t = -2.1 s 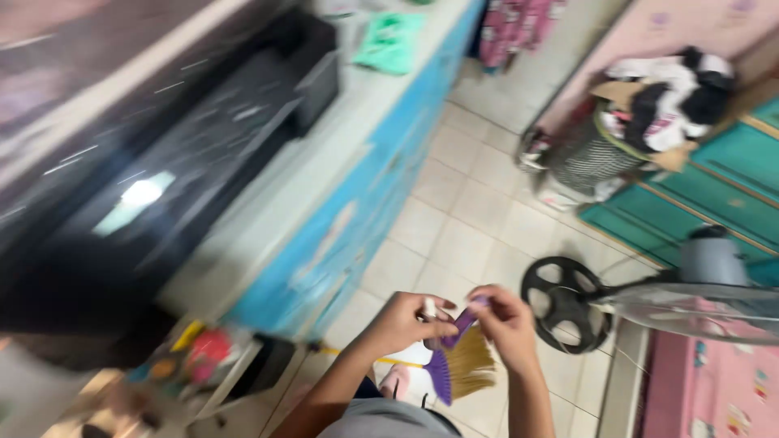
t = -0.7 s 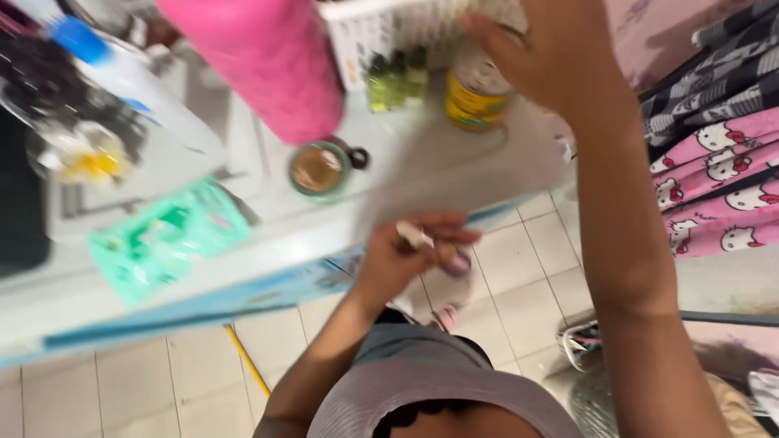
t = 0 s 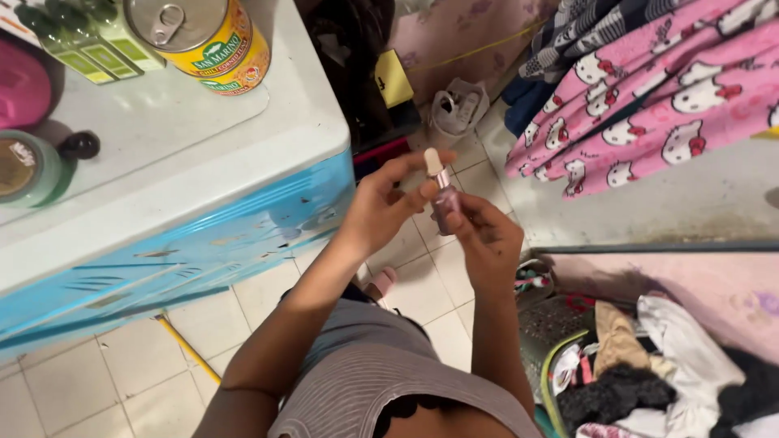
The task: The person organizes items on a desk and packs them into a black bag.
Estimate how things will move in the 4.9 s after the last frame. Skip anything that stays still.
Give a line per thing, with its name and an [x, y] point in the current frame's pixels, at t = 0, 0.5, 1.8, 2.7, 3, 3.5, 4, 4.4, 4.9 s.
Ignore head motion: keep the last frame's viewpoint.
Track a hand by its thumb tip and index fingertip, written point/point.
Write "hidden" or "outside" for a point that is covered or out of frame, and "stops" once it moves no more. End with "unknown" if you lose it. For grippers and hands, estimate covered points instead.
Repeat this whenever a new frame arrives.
pink dropper bottle: [442, 195] [234, 290] outside outside outside outside outside outside outside
left hand: [430, 188]/[439, 154] [187, 314]/[190, 278] outside outside outside outside outside outside outside
right hand: [449, 218]/[449, 198] [274, 275]/[249, 283] outside outside outside outside outside outside outside

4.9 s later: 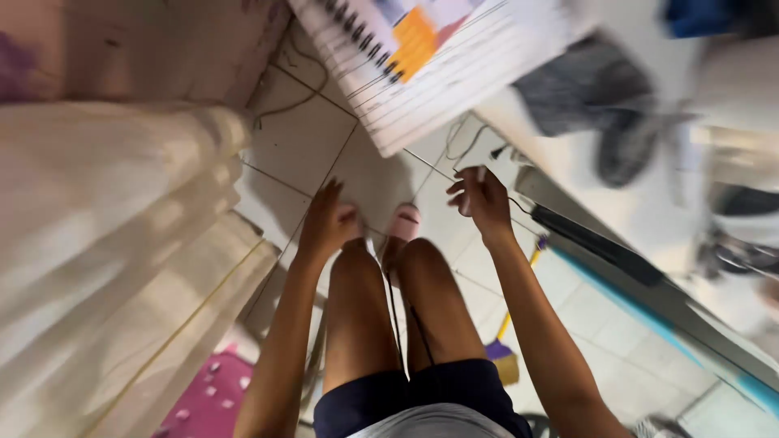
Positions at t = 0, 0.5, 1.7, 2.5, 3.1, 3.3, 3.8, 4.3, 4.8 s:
pink dropper bottle: [471, 195] [421, 142] hidden hidden hidden hidden hidden hidden hidden
white cabinet door: hidden [422, 69] [309, 71] [313, 70] [418, 60] [404, 68] [455, 138] hidden hidden
left hand: [358, 214]/[345, 183] [376, 124]/[381, 99] [313, 130]/[315, 107] [337, 140]/[336, 109] [378, 90]/[354, 78] [379, 95]/[378, 90] [468, 200]/[479, 189] [612, 218]/[658, 213] [642, 234]/[698, 199]
right hand: [467, 174]/[456, 178] [417, 136]/[416, 136] [377, 75]/[376, 63] [359, 109]/[344, 89] [442, 204]/[444, 193] [469, 215]/[473, 206] [609, 272]/[625, 267] [611, 257]/[625, 231] [618, 249]/[657, 244]

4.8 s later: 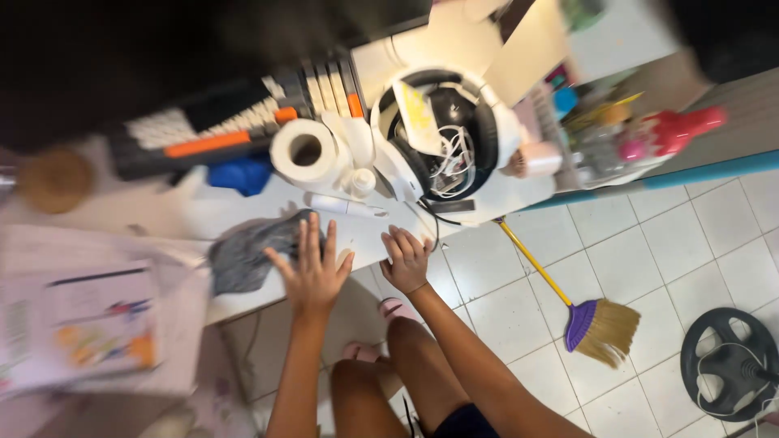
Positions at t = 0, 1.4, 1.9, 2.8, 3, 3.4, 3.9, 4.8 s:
sheet of yellow star stickers: [417, 118] [417, 118] [417, 118] [417, 118] [417, 118] [417, 118] [421, 121] [517, 125]
right hand: [387, 251]/[386, 234] [603, 36]/outside [503, 120]/[532, 53] [572, 103]/[580, 80] [646, 64]/[665, 35] [547, 119]/[553, 100] [433, 150]/[446, 118] [646, 146]/[673, 73]

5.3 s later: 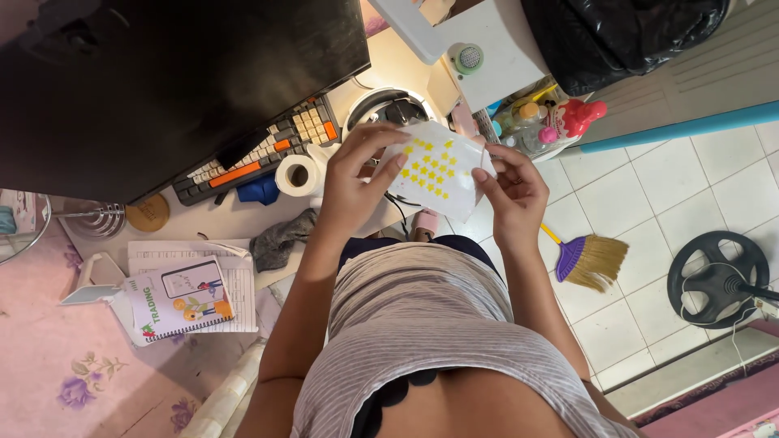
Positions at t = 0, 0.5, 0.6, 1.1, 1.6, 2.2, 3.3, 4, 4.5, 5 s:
sheet of yellow star stickers: [432, 169] [423, 182] [422, 192] [438, 181] [455, 215] [494, 216] [612, 134] [595, 116] hidden hidden
left hand: [404, 157]/[407, 135] [395, 149]/[392, 148] [399, 149]/[397, 152] [420, 139]/[414, 151] [466, 176]/[469, 170] [495, 216]/[498, 201] [520, 170]/[537, 143] [444, 213]/[454, 200] [430, 219]/[439, 206] [422, 223]/[429, 212]
right hand: [476, 173]/[488, 150] [464, 183]/[473, 154] [456, 190]/[459, 165] [502, 198]/[492, 177] [482, 209]/[477, 196] [509, 220]/[511, 214] [635, 146]/[626, 157] [598, 124]/[597, 133] [593, 128]/[591, 123] [590, 129]/[585, 123]

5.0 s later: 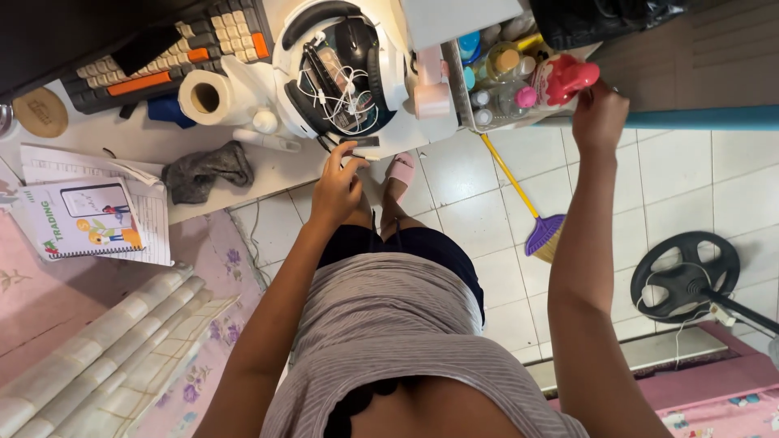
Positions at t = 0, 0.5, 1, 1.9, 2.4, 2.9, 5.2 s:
left hand: [354, 178]/[364, 166] [350, 187]/[361, 173] [344, 189]/[357, 176] [334, 193]/[351, 180] [401, 175]/[426, 151] [526, 113]/[530, 111] [339, 181]/[349, 168]
right hand: [587, 93]/[583, 84] [593, 88]/[586, 81] [580, 86]/[580, 77] [600, 92]/[588, 88] [579, 79]/[572, 71] [566, 94]/[568, 82] unknown

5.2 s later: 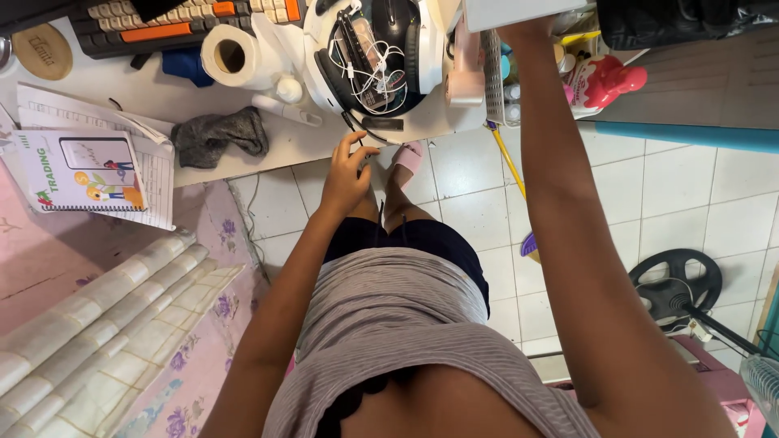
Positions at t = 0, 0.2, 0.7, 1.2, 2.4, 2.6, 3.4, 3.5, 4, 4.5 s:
white wired earphones: [372, 75] [372, 75] [372, 75] [372, 75] [366, 55] [375, 61] [339, 23] [323, 29] [381, 43] outside
left hand: [364, 168]/[376, 156] [360, 168]/[370, 154] [351, 171]/[362, 157] [328, 153]/[329, 130] [198, 171]/[204, 158] [206, 152]/[215, 142] [302, 62]/[289, 33] [271, 33]/outside outside outside

